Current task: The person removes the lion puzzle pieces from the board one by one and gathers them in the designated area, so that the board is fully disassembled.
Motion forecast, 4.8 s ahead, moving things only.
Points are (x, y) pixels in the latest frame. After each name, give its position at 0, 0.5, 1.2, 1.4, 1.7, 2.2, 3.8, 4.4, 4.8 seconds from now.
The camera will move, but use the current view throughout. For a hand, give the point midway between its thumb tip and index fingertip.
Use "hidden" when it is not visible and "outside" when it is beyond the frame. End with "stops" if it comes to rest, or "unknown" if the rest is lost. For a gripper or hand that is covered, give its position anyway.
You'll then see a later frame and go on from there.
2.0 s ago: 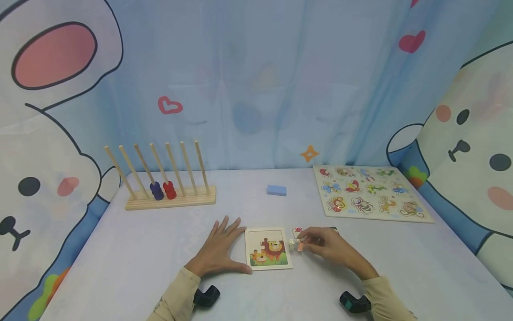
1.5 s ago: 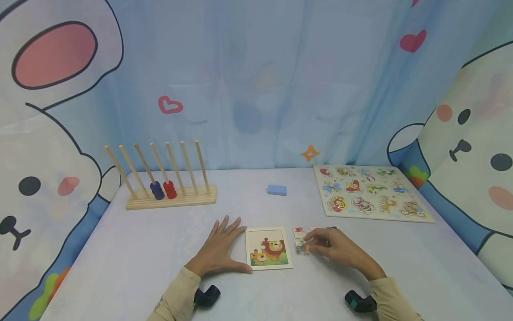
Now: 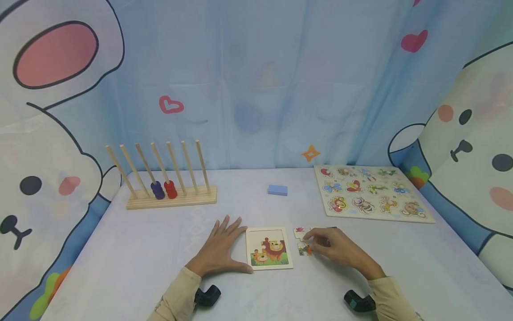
right hand: (320, 241) (299, 233) (282, 241) (281, 243) (281, 244) (281, 244) (281, 241) (281, 241) (285, 240)

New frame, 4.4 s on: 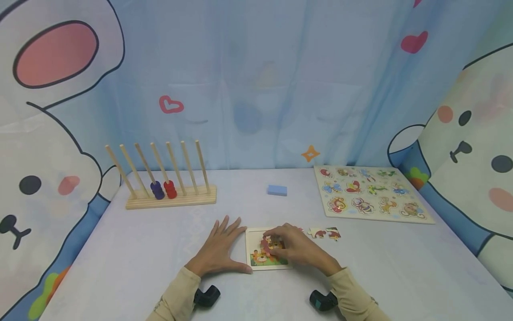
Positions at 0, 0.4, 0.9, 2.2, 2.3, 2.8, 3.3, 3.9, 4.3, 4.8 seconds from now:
jigsaw piece with red-brown lion mane: (267, 244) (270, 245) (276, 245) (295, 243) (298, 243) (307, 243) (316, 244) (323, 245) stops
right hand: (280, 242) (285, 241) (290, 239) (309, 238) (311, 237) (320, 238) (328, 239) (334, 240) stops

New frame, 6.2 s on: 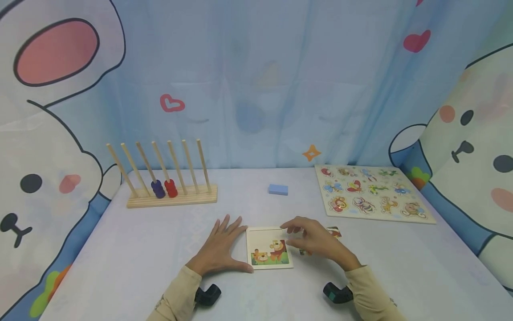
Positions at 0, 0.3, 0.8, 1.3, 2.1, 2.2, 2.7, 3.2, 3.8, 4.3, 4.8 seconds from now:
right hand: (297, 233) (289, 243) (288, 245) (289, 245) (289, 244) (289, 243) (289, 244) (291, 245) (293, 242) (297, 240) (300, 238)

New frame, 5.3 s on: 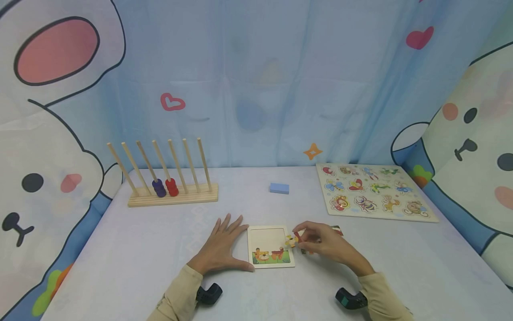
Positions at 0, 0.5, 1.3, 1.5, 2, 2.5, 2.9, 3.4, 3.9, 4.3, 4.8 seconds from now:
jigsaw piece with big lion face: (293, 241) (301, 238) (316, 238) (320, 239) (327, 239) (337, 242) (339, 243) stops
right hand: (308, 238) (316, 236) (331, 235) (334, 235) (343, 235) (350, 236) (354, 240) (356, 242) (356, 242) (355, 241) (354, 226)

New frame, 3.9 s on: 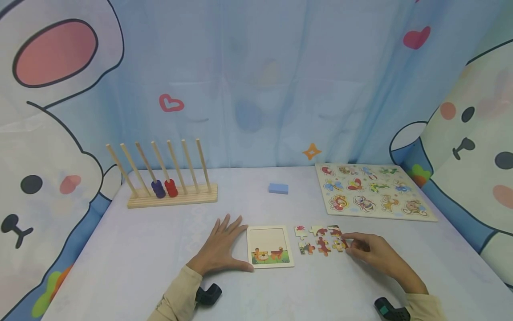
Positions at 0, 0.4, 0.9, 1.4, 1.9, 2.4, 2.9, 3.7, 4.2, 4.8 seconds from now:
right hand: (355, 242) (355, 240) (353, 225) (327, 219) (295, 225) (276, 236) (273, 249) stops

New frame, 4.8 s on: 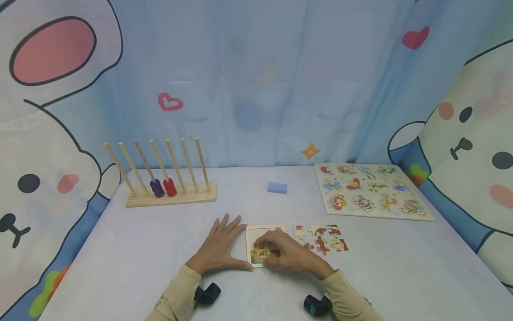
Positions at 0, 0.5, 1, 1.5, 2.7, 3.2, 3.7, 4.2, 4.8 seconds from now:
corner jigsaw piece with lion cub and grass: (256, 255) (257, 254) (258, 253) (265, 253) (287, 260) (300, 263) (309, 264) stops
right hand: (273, 251) (271, 250) (272, 248) (279, 249) (301, 257) (313, 260) (321, 259) stops

